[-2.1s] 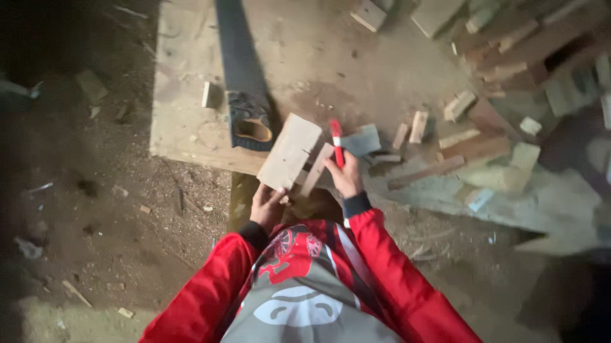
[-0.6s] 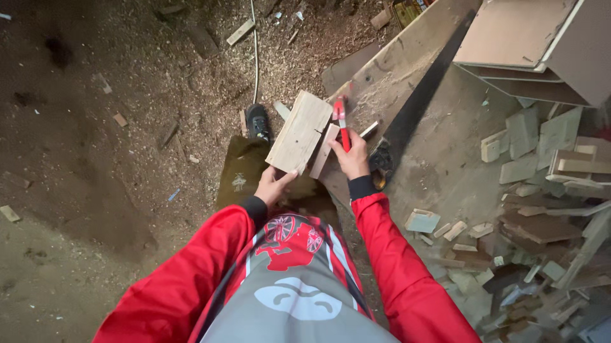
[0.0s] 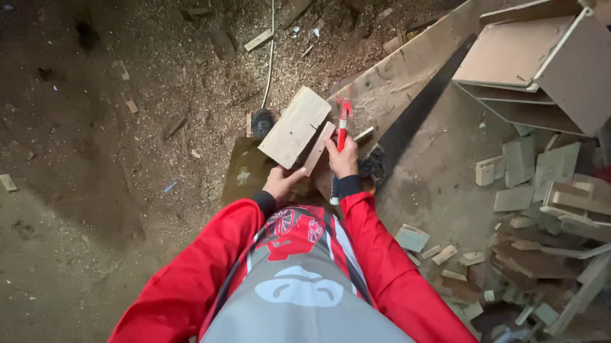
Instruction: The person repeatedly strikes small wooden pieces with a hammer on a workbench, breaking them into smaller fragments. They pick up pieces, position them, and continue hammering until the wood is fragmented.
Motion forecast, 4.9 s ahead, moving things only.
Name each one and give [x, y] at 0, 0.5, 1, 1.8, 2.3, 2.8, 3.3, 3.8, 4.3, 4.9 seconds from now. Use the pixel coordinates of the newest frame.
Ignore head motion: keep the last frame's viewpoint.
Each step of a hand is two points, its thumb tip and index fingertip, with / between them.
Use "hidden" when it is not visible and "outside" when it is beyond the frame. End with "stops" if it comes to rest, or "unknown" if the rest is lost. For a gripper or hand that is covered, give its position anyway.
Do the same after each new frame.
red claw hammer: [342, 136] [342, 137] [335, 164] [355, 176] [336, 163] [364, 160] [336, 169] [371, 165] [347, 168] [334, 170]
wooden board with attached strip: [299, 131] [301, 126] [296, 123] [295, 121] [297, 120] [294, 120] [297, 123] [293, 120] [297, 130] [301, 122]
left hand: [301, 172]/[299, 171] [301, 165]/[296, 169] [299, 156]/[296, 173] [299, 155]/[298, 167] [302, 155]/[299, 174] [300, 156]/[297, 172] [299, 156]/[297, 169] [299, 159]/[294, 175] [182, 174]/[186, 167] [316, 112]/[299, 78]
right hand: [325, 140]/[333, 132] [324, 139]/[333, 135] [331, 173]/[336, 165] [344, 178]/[343, 177] [335, 175]/[340, 178] [352, 174]/[352, 179] [334, 177]/[338, 178] [356, 179]/[354, 183] [342, 176]/[346, 175] [336, 181]/[341, 182]

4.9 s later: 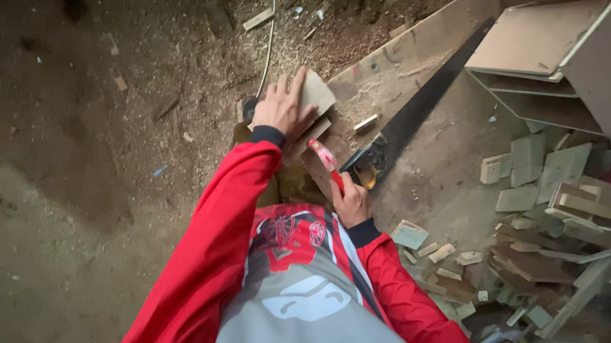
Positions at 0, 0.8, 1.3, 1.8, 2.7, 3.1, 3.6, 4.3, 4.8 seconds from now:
red claw hammer: [331, 169] [335, 163] [332, 164] [325, 172] [332, 171] [335, 168] [335, 168] [333, 168] [361, 213]
wooden board with attached strip: [297, 112] [291, 132] stops
left hand: [314, 103]/[297, 62] [292, 117]/[260, 87] [292, 117]/[262, 87] [289, 117]/[263, 86] [292, 119]/[272, 87] [294, 118]/[274, 86] stops
right hand: [333, 180]/[339, 182] [336, 180]/[341, 176] [334, 182]/[340, 180] [330, 186]/[335, 183] [338, 193]/[342, 189] [341, 184]/[347, 184] [339, 183]/[346, 184] [339, 185]/[345, 187] [351, 200]/[354, 195]

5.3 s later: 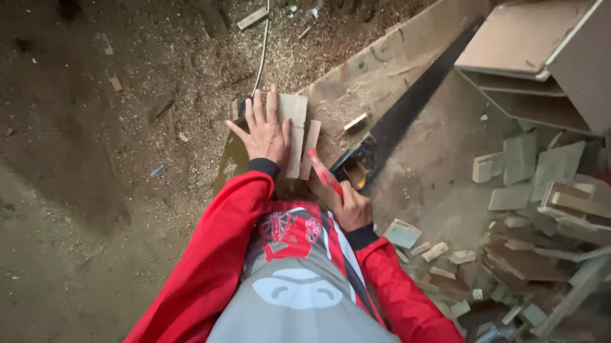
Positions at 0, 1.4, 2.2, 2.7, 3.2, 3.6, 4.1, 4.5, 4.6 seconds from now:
red claw hammer: [327, 176] [348, 192] [324, 179] [329, 183] [323, 181] [328, 171] [325, 186] [323, 185] [344, 207]
right hand: [337, 193]/[341, 192] [347, 201]/[347, 198] [334, 191]/[339, 194] [336, 195]/[341, 195] [334, 192]/[340, 194] stops

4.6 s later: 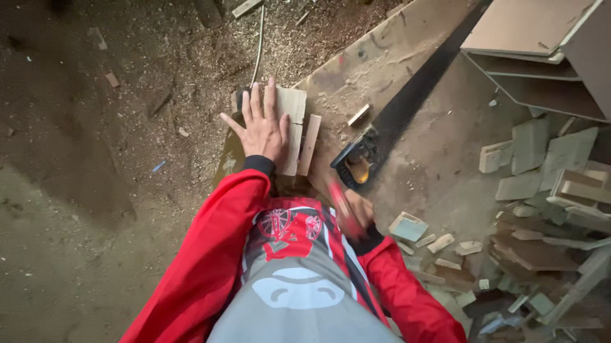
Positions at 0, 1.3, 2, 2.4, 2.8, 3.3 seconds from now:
red claw hammer: [344, 208] [330, 175] [345, 184] [322, 185] [330, 186] [314, 190]
right hand: [333, 190]/[337, 187] [338, 186]/[343, 184] [339, 211]/[346, 210] [318, 218]/[317, 222] [322, 230]/[318, 228] [311, 221]/[310, 224]

